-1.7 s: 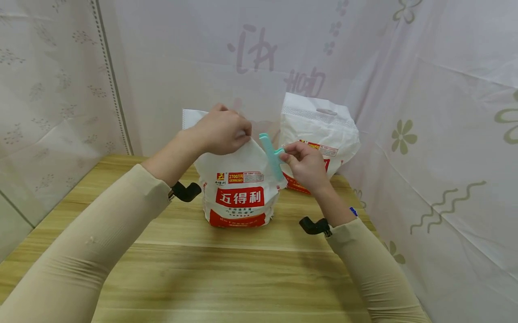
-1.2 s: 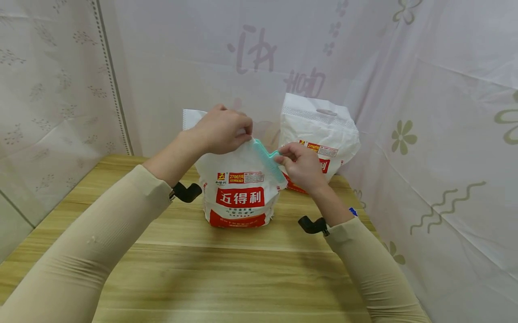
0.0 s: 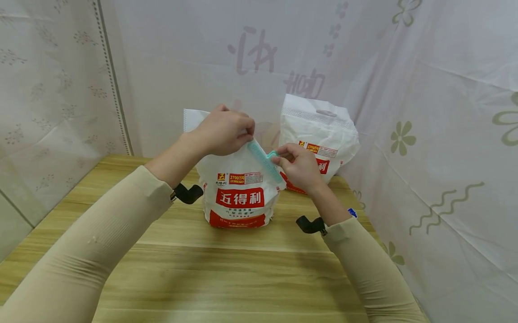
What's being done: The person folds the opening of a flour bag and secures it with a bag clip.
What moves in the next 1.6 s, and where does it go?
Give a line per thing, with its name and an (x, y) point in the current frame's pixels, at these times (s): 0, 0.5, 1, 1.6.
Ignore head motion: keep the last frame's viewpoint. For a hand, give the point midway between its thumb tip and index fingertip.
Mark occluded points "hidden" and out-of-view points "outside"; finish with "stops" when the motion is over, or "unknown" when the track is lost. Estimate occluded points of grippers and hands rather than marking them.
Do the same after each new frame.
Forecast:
left hand: (260, 138) (260, 140) (259, 141) (251, 130)
right hand: (282, 157) (282, 158) (284, 162) (291, 179)

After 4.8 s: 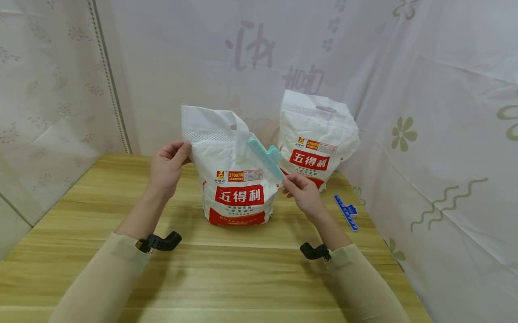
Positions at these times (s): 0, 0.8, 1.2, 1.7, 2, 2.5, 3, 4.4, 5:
white and red flour bag: (235, 173) (235, 173) (235, 173) (235, 173) (235, 173) (235, 173) (236, 173) (227, 168) (210, 160)
teal bag clip: (267, 157) (267, 157) (267, 157) (267, 157) (267, 157) (267, 157) (267, 157) (260, 152) (241, 144)
left hand: (200, 144) (206, 165) (207, 170) (204, 171) (206, 171) (222, 190) (227, 192) (220, 188) (203, 181)
right hand: (293, 180) (290, 185) (290, 187) (293, 187) (292, 188) (277, 192) (272, 195) (265, 192) (247, 183)

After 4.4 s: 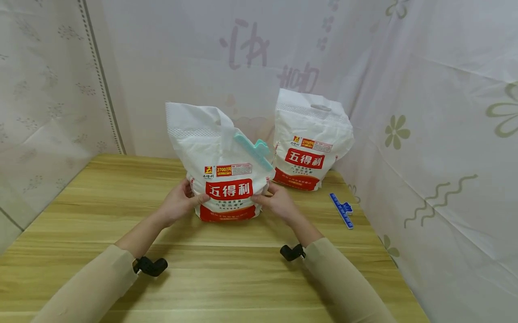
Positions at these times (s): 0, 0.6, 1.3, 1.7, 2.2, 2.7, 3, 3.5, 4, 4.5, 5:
white and red flour bag: (223, 168) (205, 160) (190, 153) (182, 149) (172, 145) (163, 140) (160, 138) (155, 134) stops
teal bag clip: (255, 151) (236, 144) (221, 136) (212, 133) (202, 128) (193, 124) (189, 122) (183, 117) stops
left hand: (215, 188) (198, 181) (185, 173) (177, 169) (168, 165) (159, 161) (156, 159) (150, 154) (144, 151) (140, 154) (193, 161)
right hand: (260, 191) (243, 183) (230, 175) (222, 172) (213, 167) (208, 164) (206, 162) (205, 160) (205, 163) (209, 169) (238, 180)

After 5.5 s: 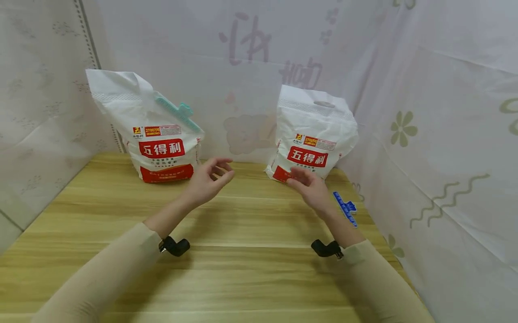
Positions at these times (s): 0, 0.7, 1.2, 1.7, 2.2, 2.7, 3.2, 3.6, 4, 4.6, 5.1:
white and red flour bag: (313, 136) (313, 136) (314, 135) (313, 136) (310, 139) (298, 143) (286, 146) (274, 149) (267, 151) (256, 155) (250, 158)
left hand: (242, 168) (278, 150) (284, 142) (291, 145) (291, 153) (280, 160) (267, 162) (255, 167) (248, 170) (238, 175) (230, 180)
right hand: (299, 174) (350, 159) (343, 155) (335, 154) (332, 158) (323, 163) (312, 167) (304, 169) (296, 172) (288, 177) (281, 181)

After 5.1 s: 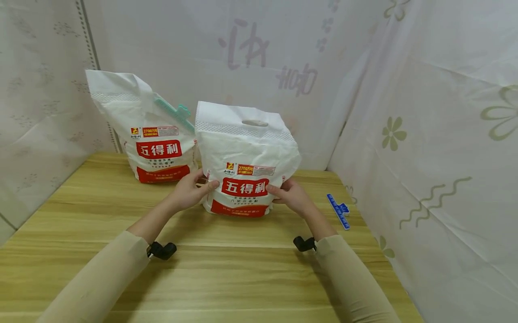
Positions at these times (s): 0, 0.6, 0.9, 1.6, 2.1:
left hand: (227, 180) (223, 181) (222, 182) (219, 179) (204, 115)
right hand: (277, 182) (274, 184) (274, 184) (274, 183) (291, 164)

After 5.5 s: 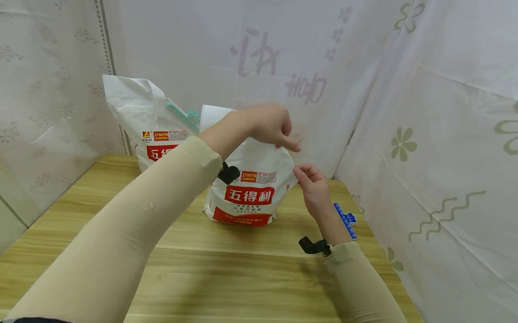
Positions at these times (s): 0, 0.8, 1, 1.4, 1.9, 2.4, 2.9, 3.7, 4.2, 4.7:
left hand: (295, 148) (279, 143) (278, 144) (278, 144) (279, 144) (280, 148) (279, 150) (280, 149) (277, 147) (279, 140)
right hand: (305, 168) (296, 169) (295, 170) (296, 169) (293, 161) (292, 159) (292, 164) (290, 165) (295, 168) (297, 169)

